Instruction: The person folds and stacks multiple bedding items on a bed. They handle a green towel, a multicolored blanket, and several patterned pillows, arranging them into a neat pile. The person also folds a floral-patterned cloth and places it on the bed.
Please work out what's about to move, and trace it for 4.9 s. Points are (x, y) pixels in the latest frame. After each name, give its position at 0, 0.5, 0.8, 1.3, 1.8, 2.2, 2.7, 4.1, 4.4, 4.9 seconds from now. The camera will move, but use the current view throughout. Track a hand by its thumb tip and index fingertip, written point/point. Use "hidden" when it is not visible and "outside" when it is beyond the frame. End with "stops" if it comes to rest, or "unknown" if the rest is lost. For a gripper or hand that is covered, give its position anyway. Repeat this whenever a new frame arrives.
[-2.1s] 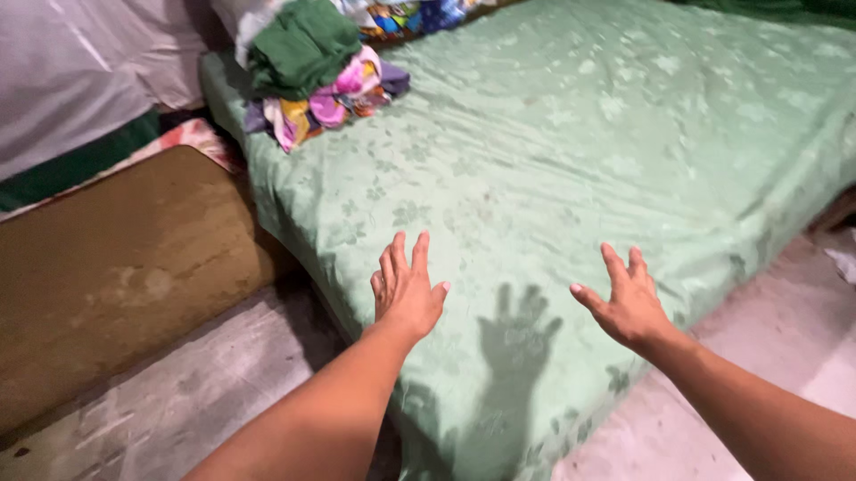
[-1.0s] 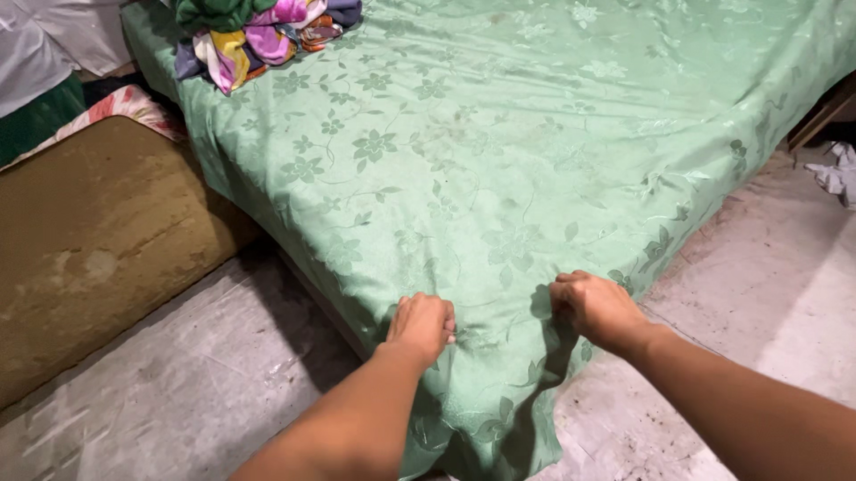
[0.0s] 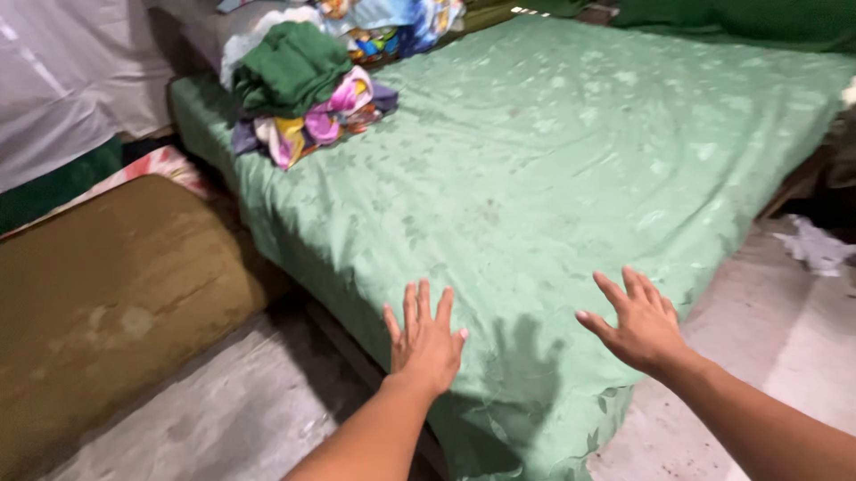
left hand: (463, 334)/(445, 289) (397, 240)/(373, 196) (300, 198)/(276, 159) (222, 137)/(198, 105) (225, 104)/(203, 80) (259, 81)/(238, 61) (299, 48)/(285, 29) (339, 8)/outside (361, 4)/outside outside
right hand: (580, 318)/(599, 274) (537, 258)/(564, 218) (446, 203)/(471, 167) (358, 139)/(384, 108) (340, 88)/(361, 59) (353, 73)/(370, 47) (382, 53)/(398, 31) (392, 8)/outside (416, 10)/outside outside

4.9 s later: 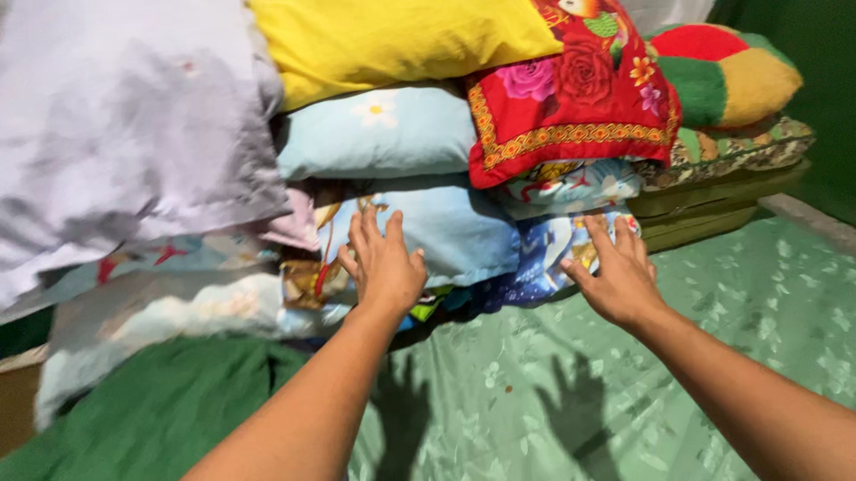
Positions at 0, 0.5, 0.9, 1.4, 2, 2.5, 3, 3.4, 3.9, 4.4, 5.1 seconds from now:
red rose-and-bird pillow: (575, 87) (575, 87) (575, 87) (575, 87) (575, 87) (575, 87) (584, 60) (589, 71) (567, 76) (575, 83) (564, 60)
left hand: (420, 255)/(395, 214) (378, 124)/(354, 87) (386, 143)/(366, 114) (390, 123)/(351, 92) (381, 114)/(361, 75) (462, 108)/(453, 96) (513, 85)/(467, 93) (546, 92)/(515, 87) (494, 97)/(469, 98) (466, 102)/(458, 45) (373, 68)/(376, 47)
right hand: (564, 267)/(590, 219) (496, 179)/(520, 131) (452, 170)/(451, 135) (494, 60)/(516, 39) (448, 111)/(459, 66) (556, 83)/(576, 55) (599, 68)/(626, 82) (616, 84)/(644, 79) (593, 87)/(616, 71) (513, 74)/(521, 39) (535, 34)/(535, 26)

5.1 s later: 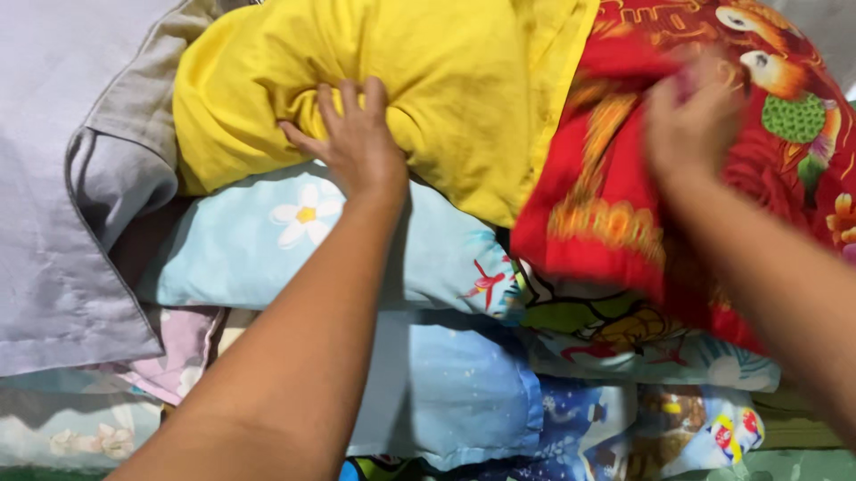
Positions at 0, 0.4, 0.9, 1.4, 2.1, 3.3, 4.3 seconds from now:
yellow pillow: (388, 94) (372, 77) (377, 90) (382, 92) (389, 101) stops
red rose-and-bird pillow: (709, 167) (577, 180) stops
light blue daisy pillow: (321, 247) (321, 247) (321, 247) (321, 247) (321, 247) (324, 246) (338, 246)
lavender pillow: (74, 180) (74, 180) (74, 180) (74, 180) (74, 180) (74, 180) (1, 232)
left hand: (367, 120)/(373, 91) (382, 152)/(380, 102) (391, 168)/(392, 112) (395, 178)/(398, 109) (330, 328)/(324, 227) (190, 253)/(184, 256) (194, 268)/(220, 306)
right hand: (669, 86)/(674, 69) (503, 95)/(542, 38) (474, 72)/(476, 53) (476, 129)/(487, 83) (406, 257)/(424, 170) (444, 301)/(419, 229) (407, 309)/(414, 234)

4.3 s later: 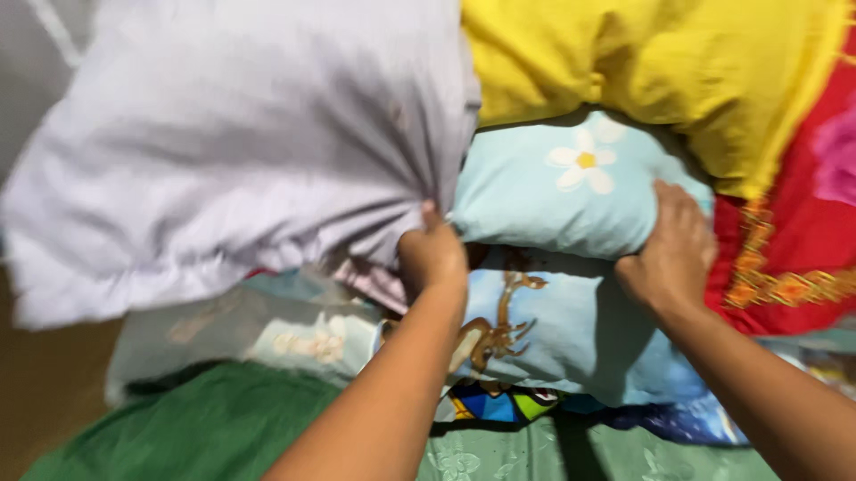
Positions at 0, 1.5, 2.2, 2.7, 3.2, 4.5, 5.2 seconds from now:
red rose-and-bird pillow: (802, 214) outside outside outside outside outside outside
light blue daisy pillow: (575, 187) (603, 186) stops
lavender pillow: (254, 147) (641, 76) stops
left hand: (430, 199)/(436, 239) outside/(829, 119) outside (854, 188)/outside (855, 183)/outside outside outside
right hand: (629, 256)/(658, 180) outside outside outside outside outside outside

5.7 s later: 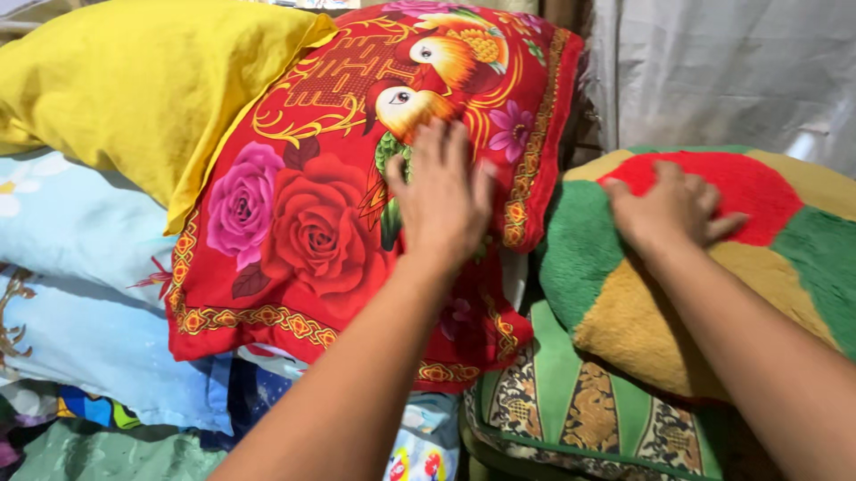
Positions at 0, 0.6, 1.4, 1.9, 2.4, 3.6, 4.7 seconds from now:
round red, green and tan plush cushion: (695, 261) (591, 232) (705, 274) (707, 270) (716, 255) (689, 275) (608, 248)
left hand: (489, 164)/(459, 118) (451, 176)/(371, 99) (455, 188)/(393, 128) (563, 241)/(536, 221) (619, 196)/(562, 182) (593, 238)/(584, 205) (425, 240)/(349, 178)
right hand: (608, 185)/(664, 165) (440, 75)/(468, 15) (627, 194)/(667, 174) (752, 242)/(825, 231) (837, 284)/outside (714, 245)/(765, 218) (490, 256)/(529, 198)

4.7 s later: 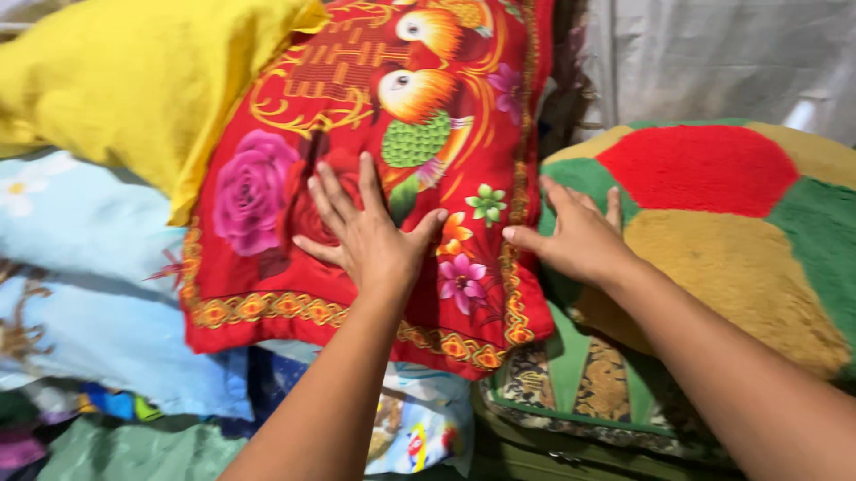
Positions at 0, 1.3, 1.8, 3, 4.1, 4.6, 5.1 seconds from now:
red rose-and-bird pillow: (374, 174) (412, 161) (387, 172) (363, 166) (388, 118) (364, 114) (360, 104)
left hand: (442, 220)/(364, 159) (367, 153)/(277, 146) (293, 199)/(232, 220) (283, 157)/(293, 163) (311, 86)/(337, 83) (295, 141)/(288, 163) (269, 128)/(275, 113)
right hand: (508, 235)/(547, 175) (510, 211)/(530, 177) (501, 212)/(523, 174) (421, 248)/(459, 168) (504, 194)/(506, 214) (525, 152)/(501, 187) (520, 176)/(521, 175)

